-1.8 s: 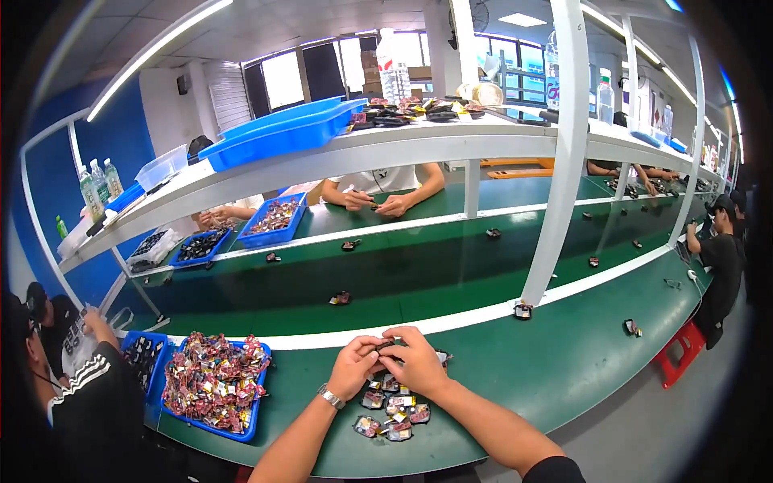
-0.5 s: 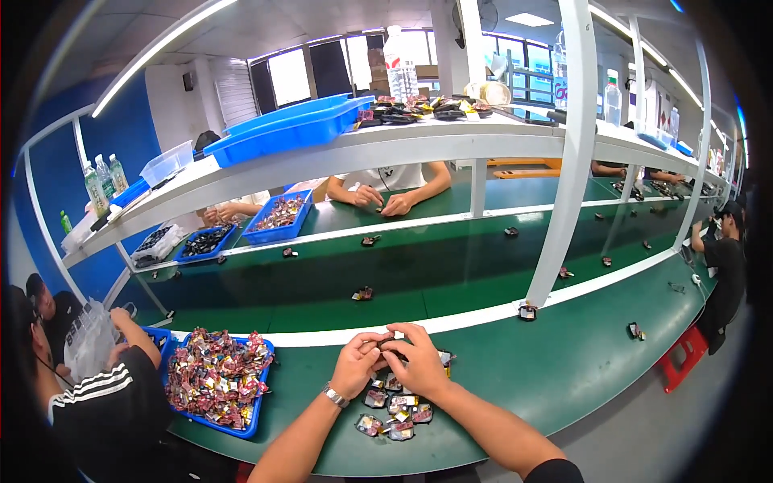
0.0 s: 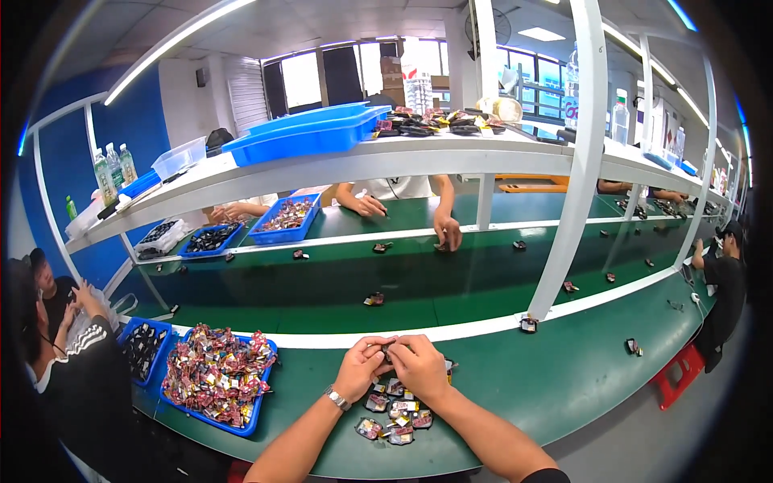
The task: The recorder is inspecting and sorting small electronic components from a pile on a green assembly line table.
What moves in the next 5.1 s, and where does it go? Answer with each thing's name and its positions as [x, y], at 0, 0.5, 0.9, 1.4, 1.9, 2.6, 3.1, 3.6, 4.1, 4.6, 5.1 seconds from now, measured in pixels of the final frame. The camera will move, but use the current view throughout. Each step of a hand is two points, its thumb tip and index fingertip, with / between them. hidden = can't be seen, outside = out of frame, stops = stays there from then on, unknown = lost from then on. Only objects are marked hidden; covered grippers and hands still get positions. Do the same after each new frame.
black module with red circuit board: [386, 350] [386, 351] [387, 350] [387, 351] [415, 334] [455, 308] stops
black module with red circuit board: [374, 299] [374, 299] [374, 299] [374, 299] [374, 299] [345, 321] [323, 370] [340, 361] [349, 369] [364, 357] [382, 352]
left hand: [382, 353]/[386, 341] [382, 352]/[386, 341] [383, 353]/[386, 342] [382, 351]/[384, 345] [373, 354]/[375, 353] [361, 338]/[366, 338] [378, 352]/[386, 338] [381, 360]/[387, 343] [380, 358]/[385, 356] [381, 358]/[387, 343] [377, 355]/[383, 344]
right hand: [395, 354]/[393, 349] [394, 356]/[394, 349] [392, 356]/[392, 348] [392, 353]/[394, 341] [423, 297]/[438, 286] [400, 322]/[400, 306] [399, 365]/[387, 342] [391, 366]/[389, 358] [393, 367]/[390, 362] [389, 366]/[387, 359] [389, 362]/[387, 354]

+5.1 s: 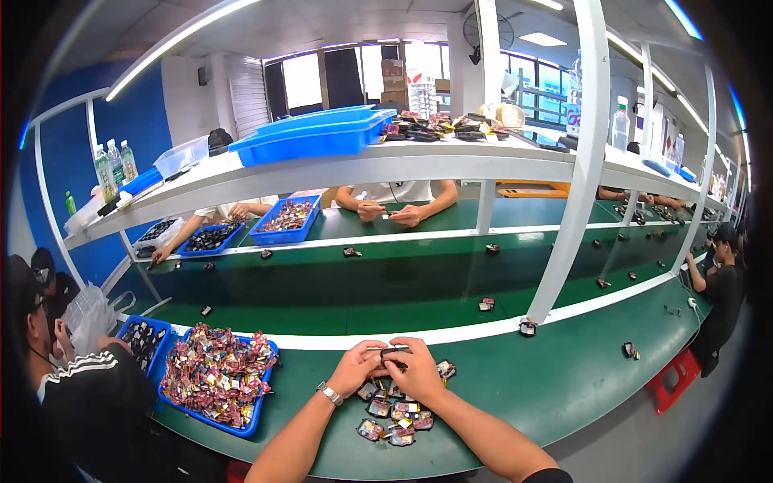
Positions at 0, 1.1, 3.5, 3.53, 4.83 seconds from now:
black module with red circuit board: [394, 353] [390, 352] [426, 307] [426, 308] [450, 308]
black module with red circuit board: [416, 363] [416, 363] [416, 363] [416, 363] [395, 360]
right hand: [389, 363]/[388, 356] [388, 364]/[384, 356] [424, 312]/[431, 296] [425, 313]/[432, 297] [403, 369]/[401, 362]

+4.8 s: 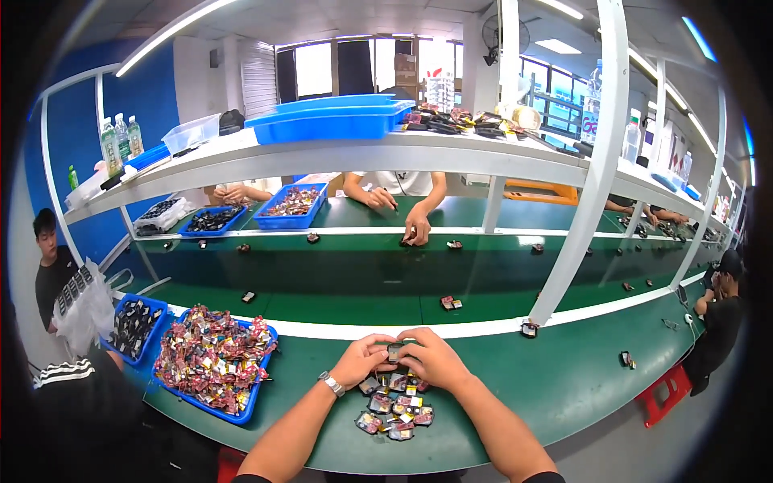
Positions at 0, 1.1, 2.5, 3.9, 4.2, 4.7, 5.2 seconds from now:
black module with red circuit board: [396, 353] [394, 354] [395, 349] [390, 347] [391, 348] [425, 309] [449, 304]
right hand: [404, 363]/[402, 355] [398, 364]/[396, 359] [393, 358]/[390, 351] [393, 353]/[393, 347] [394, 353]/[393, 347] [420, 317]/[425, 301] [453, 360]/[454, 355]

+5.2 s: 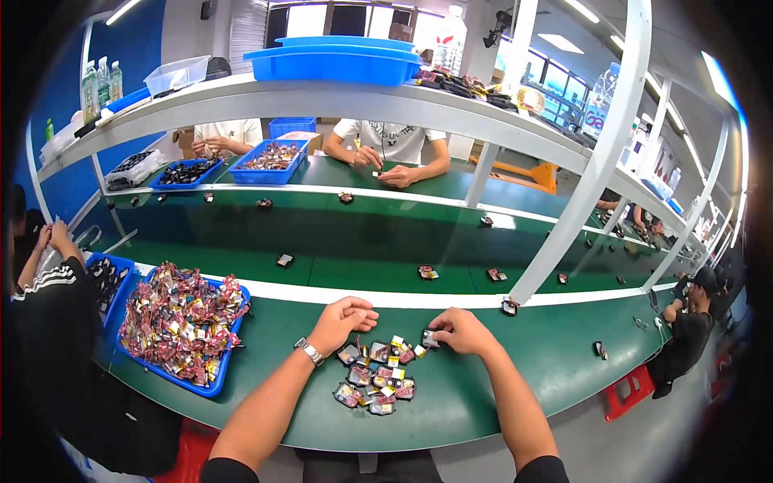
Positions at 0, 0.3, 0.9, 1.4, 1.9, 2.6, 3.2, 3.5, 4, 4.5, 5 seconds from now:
black module with silver battery: [431, 338] [408, 338] [377, 316] [385, 326] [383, 327] [386, 330] [388, 325] [386, 329] [387, 324] stops
left hand: [363, 312]/[369, 309] [378, 326]/[385, 316] [367, 321]/[372, 298] [372, 331]/[380, 310] [371, 332]/[380, 313] [371, 338]/[382, 319] [371, 331]/[377, 317] [370, 329]/[374, 323] [370, 329]/[378, 317] [367, 326]/[375, 317] [368, 322]/[371, 313]
right hand: [433, 333]/[433, 327] [409, 334]/[404, 328] [395, 326]/[391, 305] [387, 334]/[381, 320] [386, 340]/[382, 333] [384, 340]/[383, 335] [382, 337]/[382, 330] [383, 334]/[382, 328] [382, 335]/[382, 328] [378, 335]/[377, 327] [378, 334]/[376, 325]

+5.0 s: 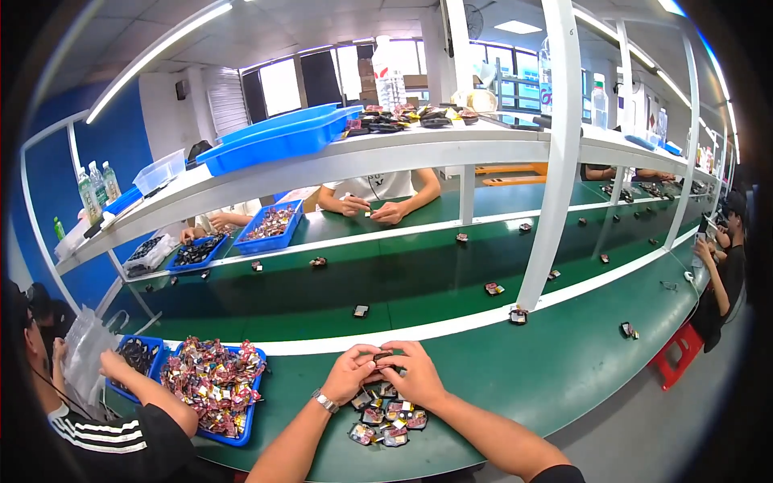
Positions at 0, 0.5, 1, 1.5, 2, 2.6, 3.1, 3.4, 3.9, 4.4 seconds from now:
black module with silver battery: [383, 359] [382, 356] [378, 359] [376, 359] [375, 356] [416, 314] [421, 312] stops
black casing with gray panel: [360, 310] [360, 310] [360, 310] [360, 310] [360, 310] [360, 310] [383, 309] [361, 326] [294, 366] [279, 387]
left hand: [374, 362]/[376, 352] [374, 361]/[377, 349] [375, 361]/[381, 350] [376, 361]/[382, 350] [373, 359]/[376, 349] [357, 349]/[359, 340] [366, 350]/[371, 350] [375, 361]/[379, 359] [394, 368]/[392, 363] [381, 364]/[383, 354]
right hand: [385, 371]/[380, 363] [384, 370]/[379, 360] [387, 364]/[386, 357] [386, 364]/[383, 357] [382, 366]/[379, 355] [417, 320]/[421, 304] [407, 311]/[414, 287] [382, 328]/[386, 308] [314, 370]/[310, 349] [301, 365]/[293, 338]

